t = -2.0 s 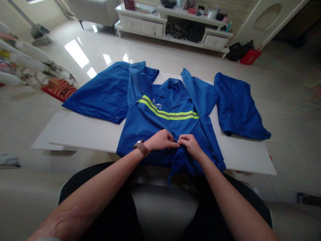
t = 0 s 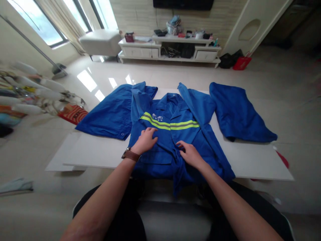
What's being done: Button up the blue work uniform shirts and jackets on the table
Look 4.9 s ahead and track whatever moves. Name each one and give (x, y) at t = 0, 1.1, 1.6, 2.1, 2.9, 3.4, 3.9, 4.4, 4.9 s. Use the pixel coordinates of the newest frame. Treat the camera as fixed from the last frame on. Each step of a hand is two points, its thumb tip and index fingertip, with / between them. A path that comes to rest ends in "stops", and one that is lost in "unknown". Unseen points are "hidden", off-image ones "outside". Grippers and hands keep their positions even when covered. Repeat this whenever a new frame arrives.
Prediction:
blue work jacket with reflective stripes: (171, 134) (176, 139) (174, 139) (171, 138) (171, 136) (173, 135) (175, 139) (176, 139) (176, 135)
left hand: (156, 139)/(157, 132) (121, 140)/(121, 132) (128, 129)/(124, 121) (125, 116)/(118, 112) (134, 114)/(130, 108) (142, 90)/(140, 93) (96, 122)/(93, 123) (181, 148)/(178, 150) (181, 143)/(178, 147)
right hand: (182, 151)/(176, 146) (187, 149)/(181, 149) (184, 151)/(179, 152) (181, 151)/(177, 152) (184, 152)/(180, 154) (184, 152)/(179, 154) (186, 153)/(180, 153) (191, 144)/(185, 142) (192, 143)/(187, 141)

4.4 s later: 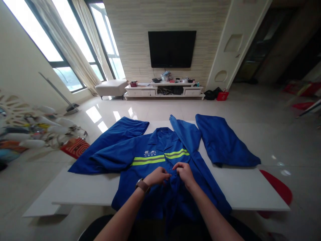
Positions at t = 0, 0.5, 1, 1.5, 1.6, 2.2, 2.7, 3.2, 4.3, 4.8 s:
left hand: (171, 176)/(168, 178) (170, 171)/(168, 174) (168, 168)/(167, 172) (166, 172)/(165, 172) (164, 172)/(165, 172) (163, 174)/(165, 175) (165, 175)/(167, 174) (165, 174)/(165, 174) (164, 182)/(166, 182) (164, 172)/(163, 175)
right hand: (178, 170)/(173, 169) (179, 170)/(175, 167) (172, 173)/(172, 165) (174, 173)/(172, 171) (170, 175)/(171, 172) (169, 171)/(168, 172) (171, 173)/(168, 172) (170, 172)/(168, 174) (174, 170)/(173, 168) (169, 171)/(172, 171)

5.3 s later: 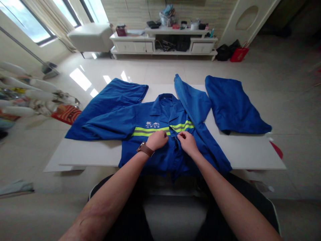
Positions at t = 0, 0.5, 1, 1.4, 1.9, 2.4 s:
left hand: (168, 137)/(166, 140) (173, 130)/(171, 131) (174, 133)/(175, 134) (177, 135)/(172, 131) (171, 133)/(172, 132) (172, 134)/(171, 131)
right hand: (178, 135)/(178, 137) (182, 132)/(183, 136) (175, 138)/(174, 130) (179, 134)/(179, 131) (180, 133)/(178, 131) (177, 131)/(178, 127)

